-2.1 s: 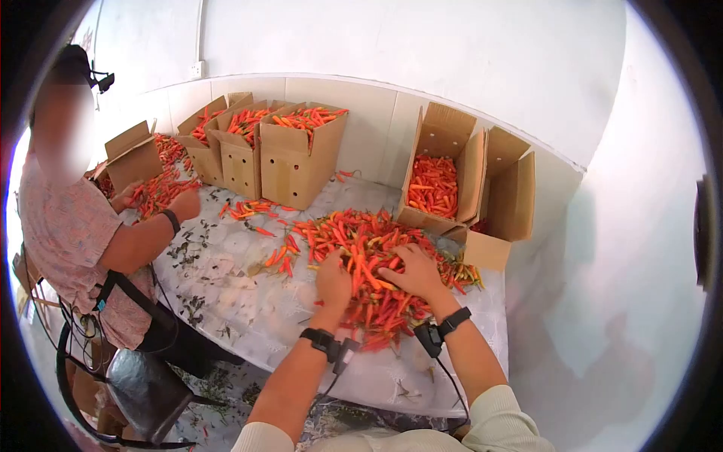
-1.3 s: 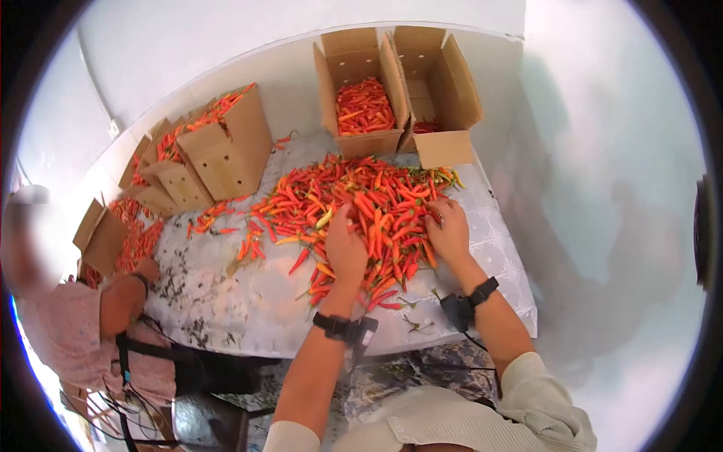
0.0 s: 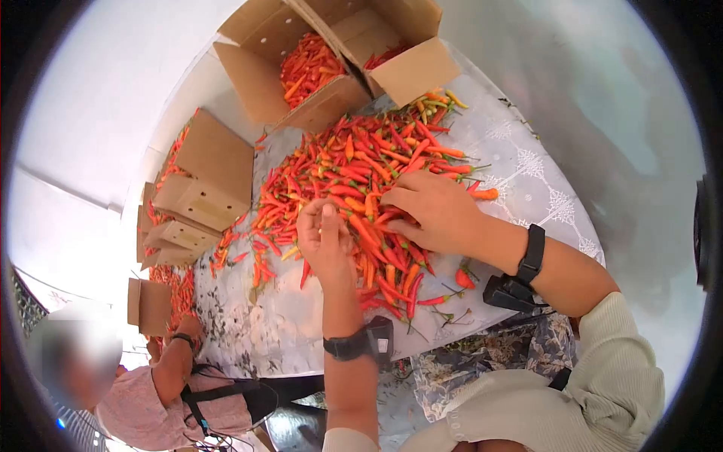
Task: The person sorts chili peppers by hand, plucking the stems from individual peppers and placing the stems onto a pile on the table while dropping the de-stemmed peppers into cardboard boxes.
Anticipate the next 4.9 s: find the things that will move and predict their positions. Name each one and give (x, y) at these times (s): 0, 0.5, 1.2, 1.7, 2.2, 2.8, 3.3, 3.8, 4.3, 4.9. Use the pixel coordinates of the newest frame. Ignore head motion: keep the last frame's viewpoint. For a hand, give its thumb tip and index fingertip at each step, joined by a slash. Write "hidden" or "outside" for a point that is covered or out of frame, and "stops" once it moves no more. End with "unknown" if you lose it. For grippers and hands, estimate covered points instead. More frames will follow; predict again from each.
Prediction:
bunch of red and orange chili peppers: (328, 242) (343, 236) (339, 235) (349, 240) (356, 238) (355, 239) (350, 236) (324, 245) stops
curved red chili pepper: hidden (410, 162) (363, 214) (372, 218) (380, 216) (382, 220) (372, 218) hidden hidden hidden
slim red chili pepper: hidden hidden hidden hidden hidden hidden hidden hidden (419, 196) (547, 88)
left hand: (325, 206)/(328, 203) (361, 212)/(363, 211) (357, 219)/(354, 203) (380, 214)/(369, 206) (384, 220)/(378, 204) (389, 226)/(381, 210) (367, 221)/(370, 210) (304, 215)/(318, 209) (315, 211)/(323, 218) (311, 212)/(320, 215)
right hand: (394, 220)/(397, 202) (409, 170)/(413, 155) (390, 204)/(388, 191) (391, 201)/(393, 198) (396, 212)/(392, 207) (393, 211)/(394, 210) (396, 195)/(396, 198) (413, 173)/(414, 157) (410, 205)/(409, 188) (433, 121)/(429, 123)

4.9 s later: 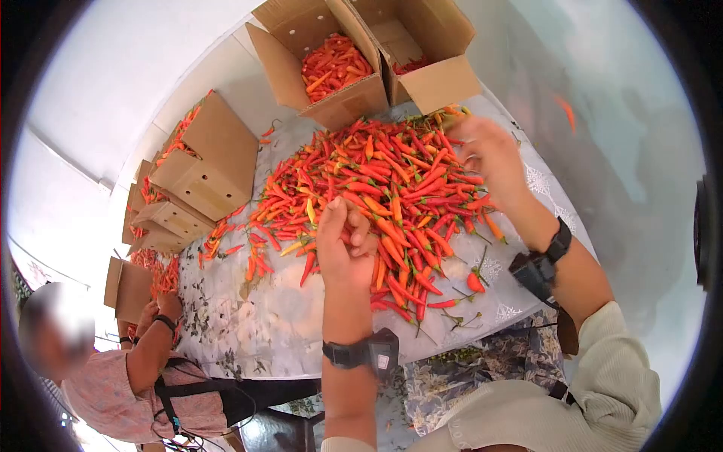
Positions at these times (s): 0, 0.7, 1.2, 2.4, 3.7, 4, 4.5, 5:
bunch of red and orange chili peppers: (346, 235) (370, 217) (387, 227) (393, 229) (376, 219) (383, 224) (391, 228) (378, 219)
orange chili pepper: hidden (406, 183) (415, 213) (415, 224) hidden hidden hidden hidden
orange chili pepper: hidden hidden hidden hidden (408, 216) (408, 220) (415, 227) (393, 213)
left hand: (334, 201)/(343, 205) (394, 204)/(388, 199) (416, 217)/(411, 209) (411, 225)/(412, 213) (393, 206)/(391, 206) (412, 218)/(404, 209) (418, 226)/(412, 214) (388, 214)/(390, 205)
right hand: (465, 128)/(457, 131) (414, 205)/(417, 193) (419, 199)/(418, 200) (426, 194)/(424, 208) (422, 206)/(417, 194) (419, 209)/(418, 207) (422, 206)/(423, 214) (430, 183)/(429, 193)

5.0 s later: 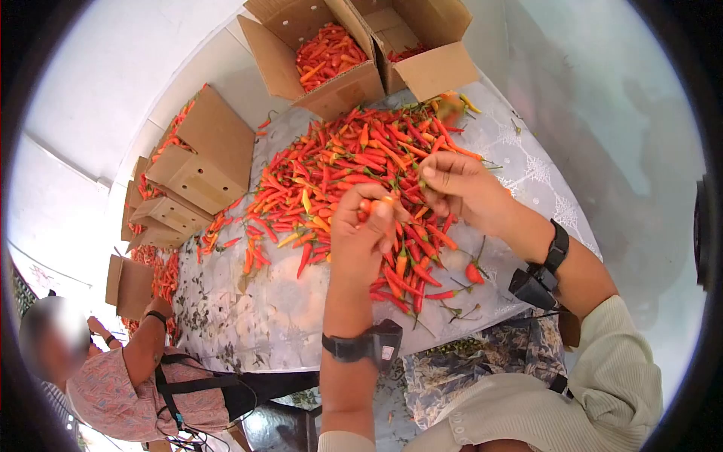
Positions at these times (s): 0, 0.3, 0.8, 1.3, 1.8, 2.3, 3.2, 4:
bunch of red and orange chili peppers: (372, 208) (330, 218) (330, 227) (354, 207) (382, 217) (388, 222) (337, 221) (392, 214)
long orange-red chili pepper: hidden hidden hidden (410, 195) (407, 204) (411, 213) hidden hidden
left hand: (382, 203)/(384, 194) (322, 194)/(326, 187) (313, 196)/(321, 193) (365, 188)/(377, 186) (403, 207)/(406, 201) (407, 214)/(409, 207) (330, 190)/(338, 195) (420, 212)/(408, 200)
right hand: (425, 171)/(424, 181) (483, 106)/(491, 92) (436, 249)/(421, 230) (432, 169)/(428, 156) (420, 189)/(416, 187) (418, 192)/(414, 207) (404, 217)/(384, 188) (431, 169)/(436, 154)

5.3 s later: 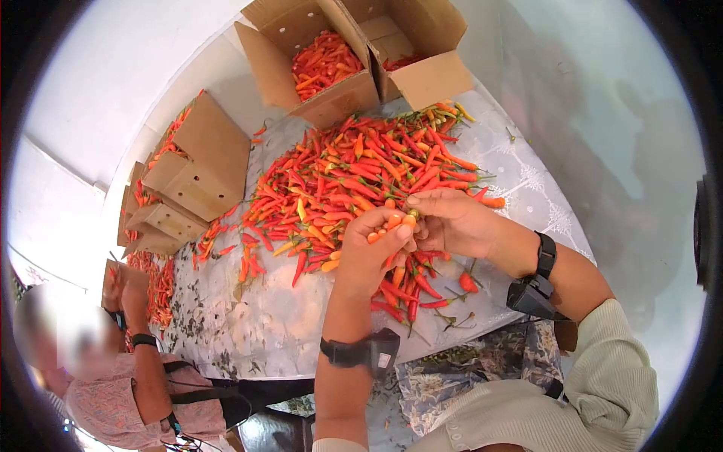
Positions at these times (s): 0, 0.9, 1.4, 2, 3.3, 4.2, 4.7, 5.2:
bunch of red and orange chili peppers: (387, 229) (337, 230) (350, 228) (363, 224) (395, 228) (348, 219) (332, 223) (331, 224)
left hand: (405, 226)/(407, 222) (337, 211)/(341, 206) (359, 211)/(356, 207) (369, 209)/(371, 207) (417, 233)/(408, 215) (341, 208)/(353, 195) (330, 204)/(336, 203) (330, 203)/(336, 207)
right hand: (414, 195)/(405, 213) (496, 96)/(472, 98) (411, 228)/(390, 209) (417, 226)/(413, 211) (412, 199)/(412, 208) (422, 180)/(408, 178) (419, 218)/(416, 204) (412, 237)/(384, 222)

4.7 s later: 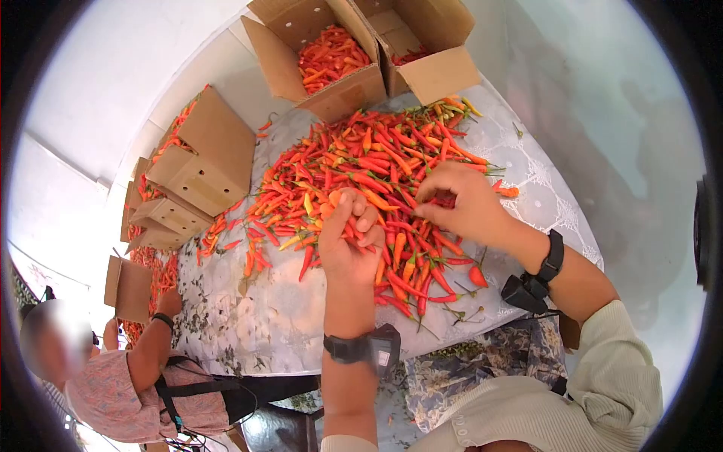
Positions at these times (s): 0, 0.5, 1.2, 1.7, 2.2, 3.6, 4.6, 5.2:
bunch of red and orange chili peppers: (342, 215) (341, 216) (354, 211) (370, 213) (391, 219) (349, 210) (386, 214) (396, 220)
yellow-orange chili pepper: (378, 201) (378, 201) (385, 205) (396, 207) (418, 213) hidden hidden hidden
left hand: (340, 196)/(346, 195) (340, 195)/(346, 199) (371, 198)/(367, 188) (390, 206)/(384, 190) (418, 216)/(412, 204) (356, 196)/(359, 192) (415, 214)/(406, 202) (422, 223)/(413, 205)
right hand: (429, 211)/(427, 197) (422, 230)/(394, 214) (417, 234)/(407, 222) (422, 203)/(422, 191) (422, 197)/(425, 203) (434, 163)/(429, 147) (420, 202)/(421, 194) (427, 189)/(427, 196)

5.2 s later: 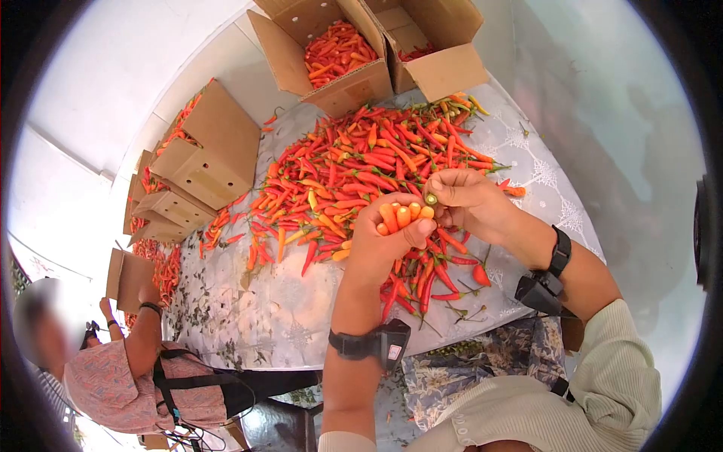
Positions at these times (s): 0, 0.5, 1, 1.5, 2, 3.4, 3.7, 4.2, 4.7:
bunch of red and orange chili peppers: (401, 216) (348, 207) (342, 208) (351, 205) (385, 208) (354, 205) (387, 213) (391, 216) (359, 214)
long red chili pepper: hidden hidden hidden hidden hidden (400, 224) (417, 229) (416, 224) hidden
left hand: (427, 220)/(418, 202) (364, 200)/(358, 182) (341, 195)/(346, 188) (361, 194)/(359, 188) (412, 206)/(401, 192) (378, 196)/(369, 189) (420, 219)/(409, 204) (419, 231)/(413, 210) (381, 216)/(367, 191)
right hand: (433, 186)/(432, 193) (470, 127)/(462, 119) (414, 257)/(400, 246) (421, 223)/(418, 205) (427, 202)/(423, 186) (420, 204)/(424, 203) (423, 203)/(428, 197) (422, 198)/(424, 208) (436, 179)/(438, 185)

